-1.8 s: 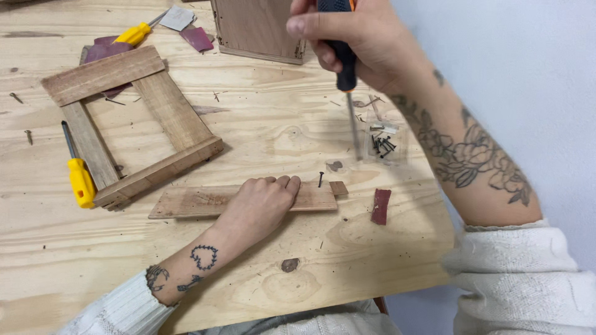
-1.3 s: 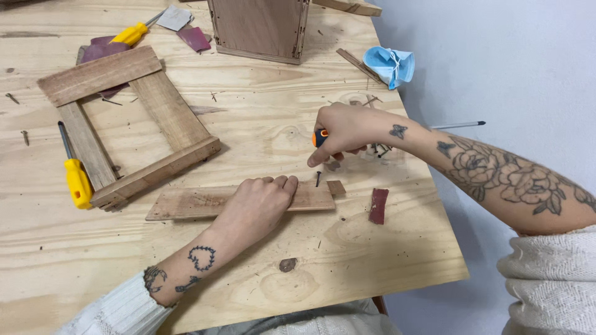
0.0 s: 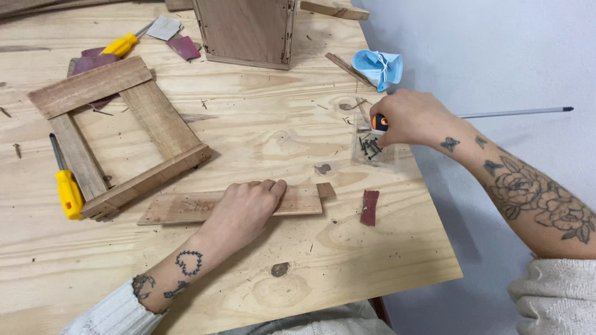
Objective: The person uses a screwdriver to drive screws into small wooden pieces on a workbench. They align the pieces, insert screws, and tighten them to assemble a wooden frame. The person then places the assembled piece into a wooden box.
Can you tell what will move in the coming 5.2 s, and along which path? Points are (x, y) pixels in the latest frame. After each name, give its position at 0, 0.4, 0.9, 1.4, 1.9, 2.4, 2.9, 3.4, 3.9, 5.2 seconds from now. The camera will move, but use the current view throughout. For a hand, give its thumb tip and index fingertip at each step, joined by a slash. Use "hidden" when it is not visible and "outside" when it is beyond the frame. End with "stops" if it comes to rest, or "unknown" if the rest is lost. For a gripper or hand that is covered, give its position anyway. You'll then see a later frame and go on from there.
black and orange screwdriver: (381, 122) (432, 156) (392, 151) (338, 118) outside outside outside (391, 132) (410, 232) (472, 217)
wide wooden plank: (228, 205) (222, 64) (302, 127) (155, 125) hidden outside outside outside outside outside
narrow wooden slat: (324, 191) (248, 62) (321, 118) (269, 109) outside outside outside stops
rectangular wooden frame: (119, 137) (119, 137) (119, 137) (119, 137) (119, 137) (119, 137) (119, 137) (119, 137) (119, 137) (147, 125)
left hand: (262, 206)/(274, 194) (216, 106)/(231, 68) (262, 147)/(290, 108) (239, 136)/(235, 93) (92, 73)/(122, 50) outside/(60, 35) outside outside outside (165, 196)/(157, 160)
right hand: (381, 145)/(382, 130) (398, 169)/(395, 148) (331, 159)/(327, 83) (289, 105)/(260, 70) outside outside outside (360, 126)/(364, 128) (364, 218)/(370, 220) (449, 243)/(457, 230)

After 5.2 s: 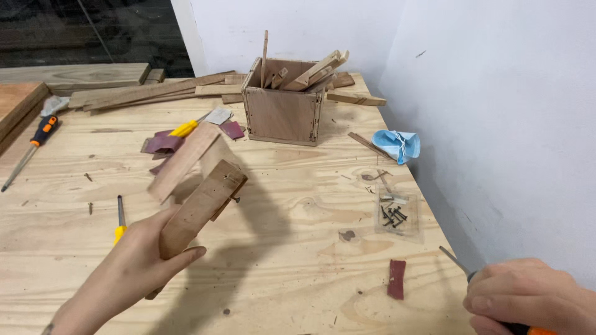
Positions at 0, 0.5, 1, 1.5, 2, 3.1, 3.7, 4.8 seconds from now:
black and orange screwdriver: (484, 286) (543, 294) (505, 251) (405, 223) (398, 239) (380, 219) stops
rectangular wooden frame: (197, 191) (262, 231) (274, 237) (276, 232) (276, 232) (270, 228) (270, 229) (264, 229)
left hand: (201, 252)/(200, 220) (203, 230)/(201, 208) (226, 247)/(226, 228) (295, 289)/(297, 248) (288, 268)/(300, 261) (317, 279)/(291, 260) stops
right hand: (466, 314)/(469, 298) (530, 283)/(535, 286) (579, 236)/(552, 232) (408, 183)/(412, 188) (399, 210)/(403, 211) (415, 197)/(382, 209) (373, 193)/(384, 196) (412, 213)/(402, 203)

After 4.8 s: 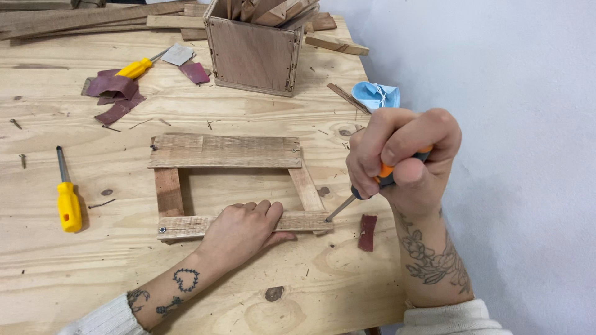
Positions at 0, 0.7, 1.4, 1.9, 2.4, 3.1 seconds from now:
black and orange screwdriver: (377, 179) (373, 167) (380, 175) (385, 181) (383, 179) (385, 167)
rectangular wooden frame: (237, 188) (234, 190) (235, 190) (242, 193) (250, 189) (255, 183)
left hand: (294, 237)/(268, 218) (214, 235)/(204, 219) (217, 239)/(198, 229) (232, 250)/(215, 222) (222, 244)/(214, 218) (197, 237)/(219, 206)
right hand: (414, 172)/(396, 160) (395, 134)/(387, 123) (360, 139)/(390, 136) (375, 139)/(401, 142) (378, 133)/(401, 137) (380, 122)/(404, 130)

